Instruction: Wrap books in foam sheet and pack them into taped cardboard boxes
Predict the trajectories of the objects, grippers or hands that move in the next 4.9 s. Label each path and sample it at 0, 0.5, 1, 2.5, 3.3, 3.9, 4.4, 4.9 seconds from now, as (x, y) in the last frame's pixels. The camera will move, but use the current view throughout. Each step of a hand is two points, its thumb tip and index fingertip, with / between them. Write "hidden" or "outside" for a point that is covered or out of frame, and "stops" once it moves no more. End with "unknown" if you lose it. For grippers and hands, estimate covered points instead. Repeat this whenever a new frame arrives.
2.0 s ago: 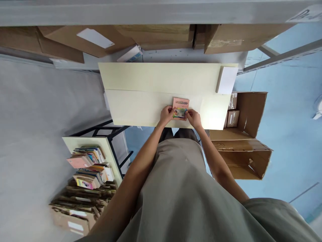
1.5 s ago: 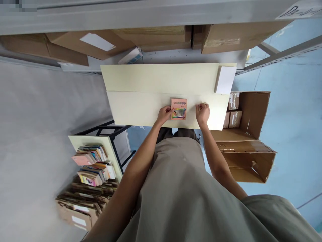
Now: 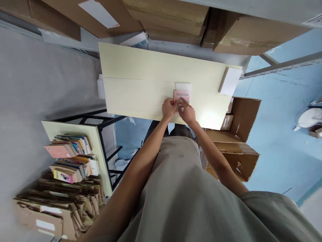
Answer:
small pink book: (181, 99) (183, 101) (185, 97) (171, 99) (172, 99) (170, 101) stops
white foam sheet: (183, 95) (183, 98) (184, 93) (169, 97) (172, 98) (170, 101) (170, 101) (170, 97)
yellow and black utility knife: hidden hidden hidden hidden outside outside outside (177, 104)
left hand: (178, 102)/(175, 102) (177, 102)/(175, 102) (187, 110)/(185, 103) (159, 105)/(159, 106) (176, 85)/(180, 82) outside (155, 88)/(160, 83) (163, 105)/(165, 95)
right hand: (179, 106)/(177, 104) (188, 94)/(188, 98) (191, 94)/(189, 88) (174, 87)/(171, 83) (191, 75)/(188, 63) outside (253, 16)/outside (172, 108)/(176, 102)

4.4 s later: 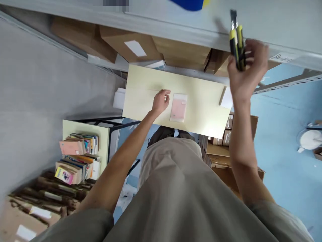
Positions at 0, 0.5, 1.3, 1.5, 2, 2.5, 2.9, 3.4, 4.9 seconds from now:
yellow and black utility knife: (237, 43) (183, 112) (172, 101) (172, 100) (171, 102) (170, 108) (169, 114) (168, 125) (258, 10)
left hand: (167, 97)/(172, 93) (171, 113)/(173, 105) (166, 108)/(172, 98) (165, 107)/(171, 98) (166, 108)/(172, 98) (167, 108)/(172, 98) (168, 109)/(172, 97) (167, 108)/(171, 97) (176, 106)/(178, 102)
right hand: (235, 52)/(240, 41) (180, 115)/(183, 110) (172, 106)/(175, 97) (172, 106)/(174, 96) (172, 108)/(173, 99) (172, 114)/(172, 106) (171, 121)/(171, 113) (170, 130)/(168, 128) (203, 84)/(201, 79)

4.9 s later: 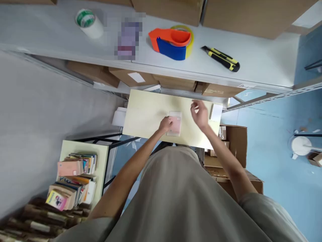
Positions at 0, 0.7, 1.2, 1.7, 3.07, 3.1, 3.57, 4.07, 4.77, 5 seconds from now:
small pink book: (175, 124) (177, 125) (180, 120) (151, 115) (102, 115) (103, 115) (105, 116) (119, 109) (138, 104) (139, 104)
white foam sheet: (175, 123) (177, 124) (179, 118) (149, 112) (103, 113) (103, 113) (105, 115) (119, 108) (138, 103) (138, 103)
left hand: (172, 122)/(174, 118) (176, 127)/(176, 126) (172, 116)/(174, 119) (141, 114)/(143, 119) (91, 114)/(95, 106) (91, 113)/(98, 107) (94, 116)/(103, 117) (112, 108)/(115, 109) unknown
right hand: (193, 104)/(191, 100) (178, 125)/(180, 126) (180, 120)/(180, 118) (150, 116)/(154, 113) (98, 114)/(111, 121) (98, 114)/(110, 121) (110, 108)/(121, 106) (123, 107)/(130, 107) (143, 104)/(143, 103) (144, 103)/(144, 103)

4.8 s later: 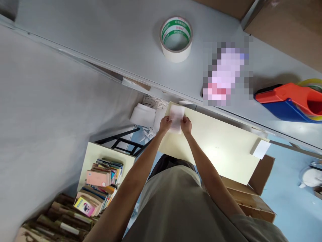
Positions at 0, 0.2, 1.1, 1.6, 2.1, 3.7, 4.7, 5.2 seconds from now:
small cardboard box with white labels: hidden hidden outside outside outside (189, 162) (213, 157) (211, 161)
right hand: (182, 121)/(181, 120) (182, 120)/(182, 119) (91, 201)/(95, 190) outside unknown

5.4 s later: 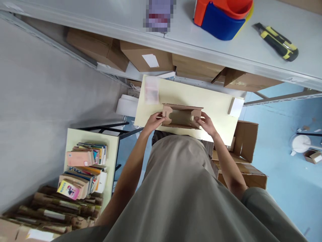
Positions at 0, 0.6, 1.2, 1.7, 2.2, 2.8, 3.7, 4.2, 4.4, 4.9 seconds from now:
small cardboard box with white labels: (182, 117) (181, 116) (182, 116) (181, 115) (182, 115) (162, 111) stops
orange and blue tape dispenser: (223, 15) (223, 15) (223, 15) (223, 15) (223, 15) (223, 15) (185, 91) (169, 111) (170, 119) (172, 119)
left hand: (168, 116)/(166, 115) (167, 118)/(159, 99) (168, 116)/(166, 114) (168, 112)/(163, 107) (168, 113)/(166, 106) (178, 72)/(175, 52) (177, 111)/(175, 107) (148, 115)/(152, 105) (143, 119)/(152, 111) (144, 127)/(145, 115)
right hand: (195, 117)/(195, 112) (196, 121)/(201, 105) (196, 119)/(195, 118) (196, 116)/(196, 115) (195, 116)/(197, 111) (211, 72)/(222, 45) (181, 102)/(183, 95) (168, 124)/(174, 113) (172, 131)/(177, 119) (176, 134)/(178, 120)

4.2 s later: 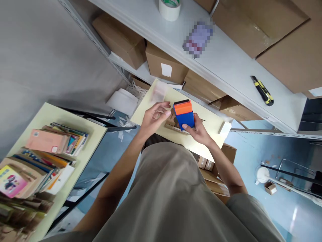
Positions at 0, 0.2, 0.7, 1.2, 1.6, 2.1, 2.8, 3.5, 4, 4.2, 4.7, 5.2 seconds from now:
small cardboard box with white labels: (173, 121) (173, 121) (173, 121) (173, 121) (173, 121) (173, 121) (172, 115) (173, 115) (175, 118) (176, 117) (180, 116) (194, 122)
orange and blue tape dispenser: (184, 115) (181, 122) (184, 122) (184, 118) (182, 121) (193, 120) (188, 119) (178, 114) (173, 111) (182, 115) (198, 123) (201, 126)
left hand: (171, 112)/(171, 106) (169, 113)/(171, 110) (168, 120)/(169, 111) (170, 122)/(172, 115) (171, 115)/(170, 117) (158, 109)/(157, 115) (168, 112)/(168, 118) (174, 129)/(177, 107) (175, 122)/(176, 119) (175, 122)/(175, 119) (176, 123)/(174, 119) (178, 123)/(176, 115)
right hand: (182, 125)/(185, 118) (182, 132)/(186, 124) (185, 135)/(188, 124) (189, 133)/(189, 124) (189, 135)/(189, 123) (188, 122)/(201, 126) (184, 119)/(198, 124) (173, 114)/(189, 121) (168, 111)/(184, 117) (176, 114)/(192, 121) (191, 123)/(204, 130) (194, 127)/(200, 131)

